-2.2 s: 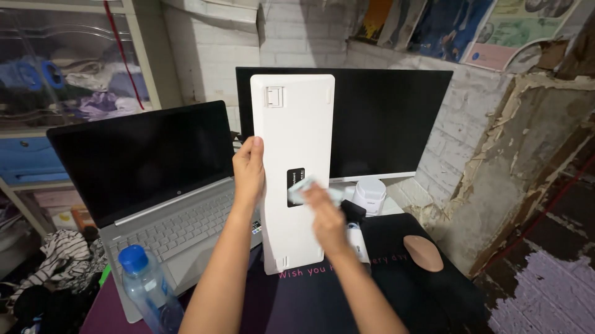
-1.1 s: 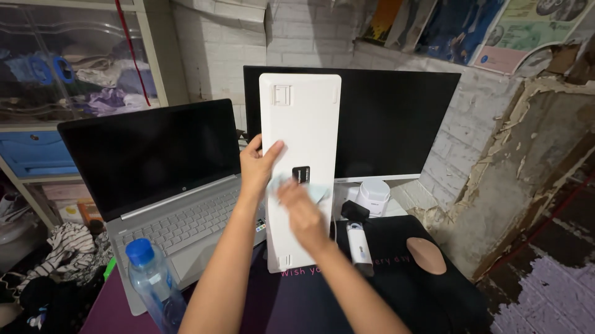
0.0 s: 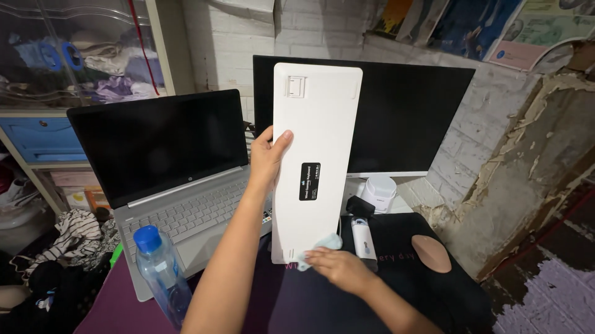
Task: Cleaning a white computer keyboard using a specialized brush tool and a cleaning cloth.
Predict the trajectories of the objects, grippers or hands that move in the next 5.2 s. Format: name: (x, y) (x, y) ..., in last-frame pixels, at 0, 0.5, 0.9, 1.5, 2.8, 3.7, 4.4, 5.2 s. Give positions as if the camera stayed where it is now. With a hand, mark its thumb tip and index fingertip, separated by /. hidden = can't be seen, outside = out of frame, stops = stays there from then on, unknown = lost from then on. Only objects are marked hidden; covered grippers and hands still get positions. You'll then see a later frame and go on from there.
white computer keyboard: (311, 165) (313, 170) (318, 171) (319, 173) (318, 169) (355, 217) (325, 197) (303, 139)
light blue cleaning cloth: (321, 249) (365, 133) (277, 91) (313, 67) (366, 100) (268, 157) (349, 172) (411, 207)
left hand: (290, 132)/(293, 130) (297, 135)/(291, 115) (309, 112)/(300, 92) (323, 119)/(304, 92) (310, 126)/(289, 105) (292, 214)/(277, 187) (268, 212)/(253, 204) (233, 191)/(215, 181)
right hand: (317, 269)/(307, 261) (372, 150)/(371, 139) (294, 107)/(283, 102) (338, 85)/(320, 76) (373, 99)/(371, 87) (286, 156)/(286, 154) (364, 163)/(359, 165) (423, 186)/(409, 185)

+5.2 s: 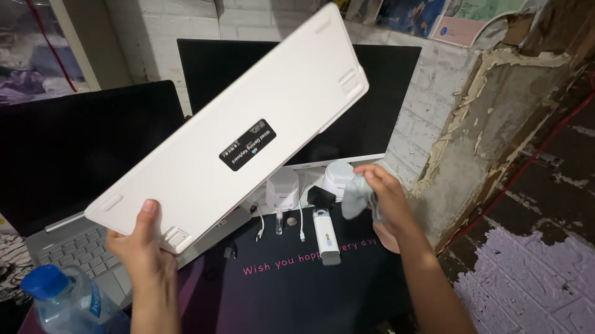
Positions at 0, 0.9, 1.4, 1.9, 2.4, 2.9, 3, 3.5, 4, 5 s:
white computer keyboard: (237, 135) (220, 113) (187, 106) (198, 106) (199, 110) (199, 112) (198, 112) (217, 115) (254, 136) (279, 269)
light blue cleaning cloth: (359, 197) (288, 171) (293, 258) (293, 258) (293, 258) (293, 258) (293, 258) (288, 252) (387, 182) (382, 269)
white cleaning brush tool with grey cap: (326, 237) (326, 237) (326, 237) (319, 231) (376, 178) (360, 191) (360, 190) (355, 203) stops
left hand: (153, 203)/(133, 193) (149, 200)/(147, 186) (121, 202)/(120, 186) (136, 197)/(141, 180) (143, 199)/(149, 188) (140, 201)/(147, 189) (138, 202)/(146, 189) (137, 210)/(149, 191) (151, 226)/(154, 207) (201, 272)/(190, 264)
right hand: (367, 175)/(355, 175) (305, 168)/(295, 156) (301, 244)/(307, 233) (314, 242)/(333, 226) (366, 190)/(394, 178) (351, 199)/(371, 189) (348, 201)/(370, 190) (289, 245)/(291, 243) (404, 157)/(398, 146) (385, 238)/(387, 238)

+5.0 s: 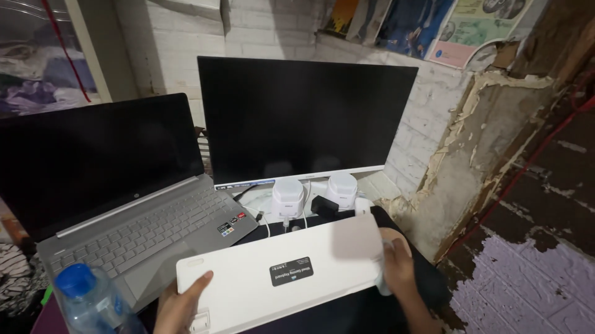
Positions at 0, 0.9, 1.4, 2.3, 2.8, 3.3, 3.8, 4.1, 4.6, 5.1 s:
light blue cleaning cloth: (384, 276) (395, 242) (350, 240) (359, 228) (210, 248) (346, 215) (228, 259) (358, 218) (198, 264) (364, 218)
left hand: (210, 274)/(198, 267) (194, 260)/(194, 258) (196, 264)/(197, 261) (175, 258)/(194, 259) (176, 259)/(192, 261) (176, 261)/(194, 262) (173, 263)/(191, 264) (173, 261)/(193, 263) (172, 264)/(192, 268) (172, 264)/(185, 266)
right hand: (387, 246)/(388, 246) (396, 232)/(398, 233) (338, 250)/(342, 242) (348, 248)/(342, 227) (222, 271)/(192, 268) (347, 238)/(338, 218) (241, 284)/(224, 265) (357, 242)/(353, 219) (201, 291)/(183, 275) (368, 241)/(361, 225)

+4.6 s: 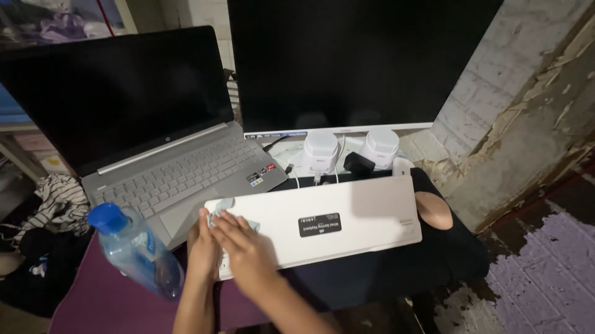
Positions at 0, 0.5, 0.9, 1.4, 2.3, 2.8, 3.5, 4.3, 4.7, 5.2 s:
white computer keyboard: (314, 227) (310, 231) (313, 230) (310, 231) (309, 232) (312, 231) (312, 235) (311, 223) (305, 205) (321, 151)
light blue cleaning cloth: (228, 214) (405, 180) (241, 228) (407, 192) (420, 197) (316, 185) (354, 181) (410, 169) (401, 121) (452, 57)
left hand: (203, 212)/(222, 217) (203, 212)/(216, 214) (204, 213)/(220, 214) (203, 212)/(218, 213) (202, 214)/(217, 214) (202, 215)/(219, 215) (206, 214)/(218, 217) (299, 196)/(267, 156) (382, 166)/(358, 142) (343, 91)/(322, 84)
right hand: (231, 240)/(213, 224) (407, 205)/(401, 188) (240, 248)/(231, 238) (409, 217)/(406, 197) (421, 210)/(420, 196) (322, 198)/(307, 188) (361, 191)/(353, 185) (424, 167)/(416, 159) (425, 114)/(411, 106) (490, 41)/(470, 22)

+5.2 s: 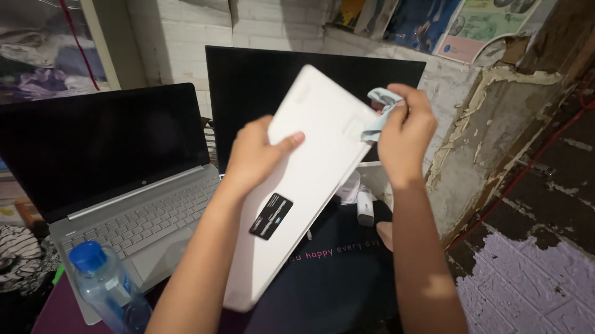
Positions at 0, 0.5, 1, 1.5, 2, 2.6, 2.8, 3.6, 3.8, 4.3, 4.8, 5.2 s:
white computer keyboard: (290, 184) (305, 175) (306, 198) (337, 185) (287, 200) (317, 188) (296, 195) (297, 177) (290, 187) (296, 180) (296, 191) (307, 187)
light blue cleaning cloth: (380, 113) (395, 103) (397, 118) (246, 125) (375, 117) (259, 113) (373, 108) (253, 103) (368, 103) (239, 94) (373, 107) (386, 128)
left hand: (304, 138)/(289, 132) (288, 157)/(274, 151) (294, 198)/(275, 186) (281, 200)/(270, 181) (263, 197)/(248, 174) (279, 188)/(263, 186) (279, 186)/(263, 179) (271, 177)/(258, 170) (275, 174)/(260, 170) (267, 175)/(258, 170) (284, 183)/(263, 172) (293, 141)/(293, 45)
right hand: (402, 104)/(388, 91) (415, 90)/(406, 74) (404, 129)/(388, 117) (257, 171)/(242, 140) (388, 137)/(381, 119) (276, 158)/(256, 124) (374, 140)/(354, 122) (269, 158)/(252, 130) (362, 131)/(356, 109) (259, 119)/(231, 102) (375, 127)/(370, 108) (400, 128)/(403, 116)

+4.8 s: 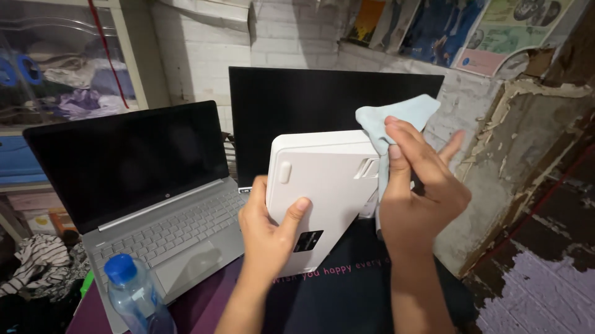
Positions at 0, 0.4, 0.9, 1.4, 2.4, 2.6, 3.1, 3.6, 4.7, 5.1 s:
white computer keyboard: (318, 204) (331, 200) (315, 201) (326, 184) (307, 262) (309, 263) (314, 264) (316, 265) (307, 264) (307, 262)
light blue cleaning cloth: (394, 122) (406, 142) (437, 173) (462, 182) (386, 202) (353, 214) (266, 242) (219, 256) (342, 226) (403, 218)
left hand: (307, 196)/(286, 186) (316, 156)/(318, 68) (347, 161)/(324, 126) (289, 142)/(255, 125) (238, 264)/(222, 248) (238, 268)/(221, 251) (249, 277)/(225, 262) (241, 276)/(225, 263) (248, 274)/(221, 259) (248, 273)/(223, 260)
right hand: (397, 142)/(392, 124) (420, 142)/(423, 130) (458, 170)/(449, 162) (482, 178)/(474, 170) (401, 199)/(397, 194) (366, 216)/(363, 210) (271, 264)/(261, 247) (228, 282)/(219, 265) (350, 246)/(336, 228) (392, 237)/(387, 222)

